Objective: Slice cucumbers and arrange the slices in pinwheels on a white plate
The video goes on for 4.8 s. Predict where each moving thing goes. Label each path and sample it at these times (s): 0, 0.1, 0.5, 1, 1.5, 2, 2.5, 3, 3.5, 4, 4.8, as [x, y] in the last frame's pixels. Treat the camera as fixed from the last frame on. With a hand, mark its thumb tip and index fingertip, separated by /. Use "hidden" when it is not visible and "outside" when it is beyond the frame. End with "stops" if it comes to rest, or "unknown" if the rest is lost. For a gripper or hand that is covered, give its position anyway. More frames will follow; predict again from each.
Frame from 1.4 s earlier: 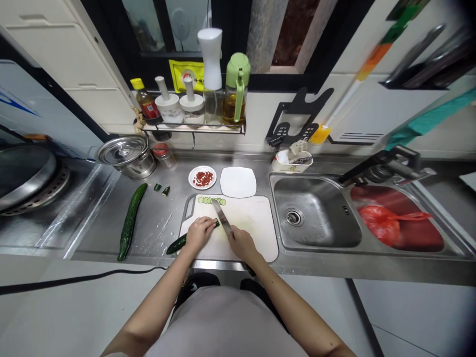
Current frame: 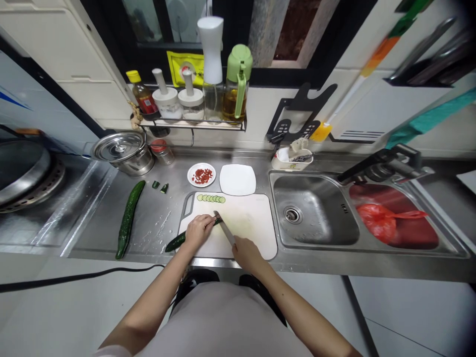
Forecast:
kitchen knife with black handle: [231, 238] [230, 237] [227, 234] [224, 231] [225, 231] [238, 221] [246, 227] [250, 232] [251, 231] [254, 221] [254, 219]
partly sliced cucumber: [191, 234] [191, 234] [191, 234] [191, 234] [190, 235] [189, 235] [189, 235] [189, 235] [189, 235] [192, 233] [168, 214]
round cucumber slice: hidden hidden hidden hidden hidden [226, 213] [228, 219] [225, 203] stops
left hand: [214, 221]/[217, 220] [214, 222]/[217, 220] [213, 222]/[216, 221] [213, 222]/[217, 221] [213, 222]/[216, 221] [202, 212]/[204, 211] [230, 220]/[229, 217] [223, 203]/[224, 202] [224, 199]/[226, 200] [209, 225]/[207, 215] [175, 211]/[172, 204]
right hand: [236, 244]/[233, 243] [235, 244]/[232, 242] [231, 240]/[229, 238] [228, 236]/[225, 234] [228, 234]/[226, 232] [247, 226]/[240, 218] [251, 229]/[245, 220] [259, 238]/[253, 226] [259, 237]/[254, 227] [256, 227]/[256, 226] [255, 224]/[255, 225]

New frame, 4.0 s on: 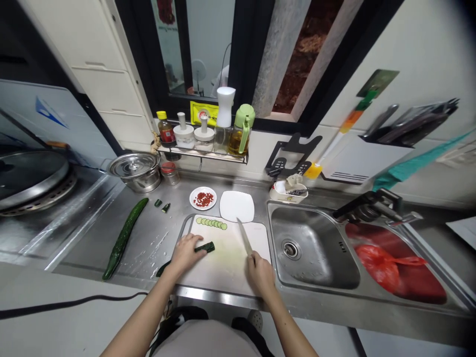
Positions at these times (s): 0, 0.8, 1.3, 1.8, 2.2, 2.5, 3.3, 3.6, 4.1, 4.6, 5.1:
kitchen knife with black handle: [249, 250] [250, 248] [249, 248] [250, 249] [249, 248] [249, 249] [245, 249] [233, 258] [227, 261] stops
partly sliced cucumber: [186, 257] [165, 233] stops
round cucumber slice: [224, 226] [224, 226] [224, 226] [224, 226] [224, 226] [223, 225] [208, 241] stops
left hand: [204, 250]/[203, 239] [172, 231]/[170, 223] [174, 228]/[169, 223] [169, 222]/[169, 219] [220, 227]/[222, 223] [223, 225]/[224, 223] [208, 239]/[208, 237] [202, 237]/[204, 233] stops
right hand: [252, 256]/[251, 256] [251, 253]/[251, 254] [250, 252]/[250, 255] [250, 252]/[249, 254] [251, 253]/[249, 254] [251, 253]/[249, 255] [247, 251]/[249, 252] [237, 261]/[238, 262] [231, 265]/[232, 265] stops

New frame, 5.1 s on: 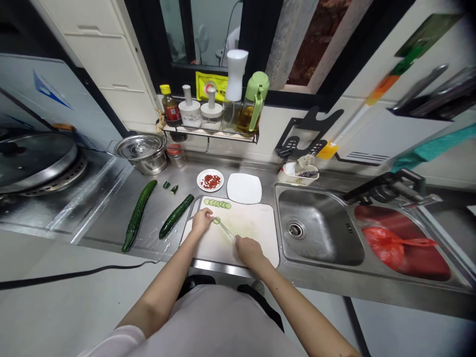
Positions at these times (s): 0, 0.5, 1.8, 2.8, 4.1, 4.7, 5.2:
kitchen knife with black handle: [234, 239] [236, 242] [255, 235] [255, 236] [237, 239] stops
round cucumber slice: [216, 220] [216, 220] [207, 211] stops
round cucumber slice: [228, 206] [228, 206] [228, 206] [228, 205] [218, 219] stops
left hand: [213, 218]/[212, 214] [212, 218]/[212, 214] [205, 210]/[205, 208] [227, 206]/[228, 203] [214, 216]/[214, 215] stops
right hand: [243, 245]/[238, 242] [246, 249]/[240, 246] [258, 239]/[258, 241] [257, 238]/[257, 240] [243, 244]/[241, 243] [244, 247]/[239, 242] [242, 244]/[237, 240]

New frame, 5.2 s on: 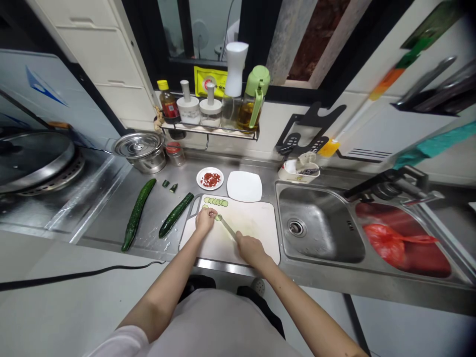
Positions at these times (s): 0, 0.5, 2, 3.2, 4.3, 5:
kitchen knife with black handle: [235, 236] [235, 236] [253, 240] [258, 233] [258, 235] [244, 242]
round cucumber slice: [219, 217] [218, 217] [219, 218] [205, 209] hidden [205, 210]
round cucumber slice: [225, 203] [225, 203] [225, 203] [225, 203] [226, 208] [223, 219]
left hand: [213, 214]/[216, 214] [213, 214]/[216, 213] [218, 218]/[218, 215] [201, 210]/[202, 207] [222, 207]/[225, 205] [218, 216]/[220, 214]
right hand: [243, 242]/[238, 238] [243, 242]/[238, 238] [258, 244]/[257, 243] [260, 237]/[259, 237] [261, 238]/[259, 237] [250, 247]/[248, 246]

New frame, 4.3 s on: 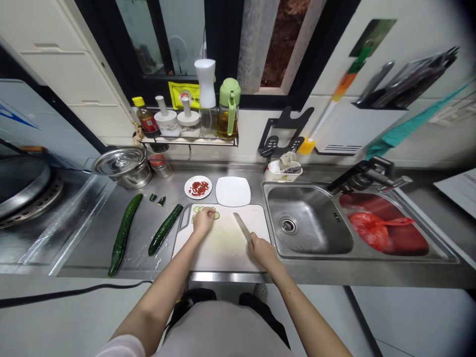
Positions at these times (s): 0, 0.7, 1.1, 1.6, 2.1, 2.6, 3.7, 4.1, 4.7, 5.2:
kitchen knife with black handle: [249, 238] [235, 247] [234, 248] [234, 247] [232, 244] [232, 244] [238, 250] [246, 251] [247, 239] [247, 239]
round cucumber slice: [216, 215] [214, 227] [214, 227] [214, 226] [215, 227] [214, 227] [215, 226] [215, 226] [194, 225] [194, 224]
left hand: [212, 214]/[214, 212] [208, 225]/[211, 221] [209, 224]/[210, 222] [208, 225]/[210, 221] [208, 225]/[210, 221] [208, 225]/[210, 221] [208, 224]/[211, 221] [212, 227]/[214, 224] [189, 224]/[191, 222] [189, 224]/[191, 221]
right hand: [252, 242]/[251, 240] [242, 252]/[241, 252] [241, 253]/[239, 252] [242, 253]/[239, 251] [240, 250]/[236, 247] [238, 249]/[235, 247] [247, 256]/[241, 252] [252, 255]/[250, 254] [250, 242]/[250, 242] [249, 241]/[249, 241]

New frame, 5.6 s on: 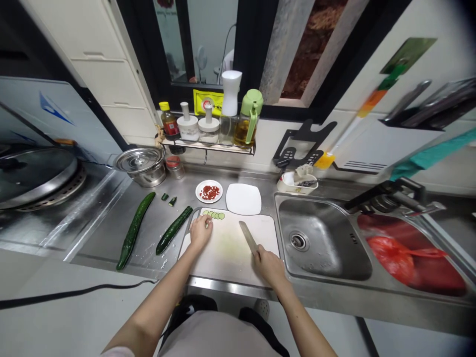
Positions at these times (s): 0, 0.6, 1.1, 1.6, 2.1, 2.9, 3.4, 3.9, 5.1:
kitchen knife with black handle: [254, 249] [253, 246] [254, 248] [247, 253] [240, 258] [238, 256] [236, 256] [236, 256] [247, 267]
round cucumber slice: [222, 216] [222, 216] [224, 228] [223, 232] stops
left hand: [209, 222]/[211, 219] [220, 217]/[221, 214] [219, 228]/[221, 225] stops
right hand: [257, 252]/[257, 253] [257, 251]/[254, 245] [257, 250]/[257, 248] [252, 258]/[250, 254] [245, 262]/[243, 259] [244, 263]/[240, 258] [243, 260]/[239, 257] [243, 260]/[239, 257] [253, 273]/[249, 270]

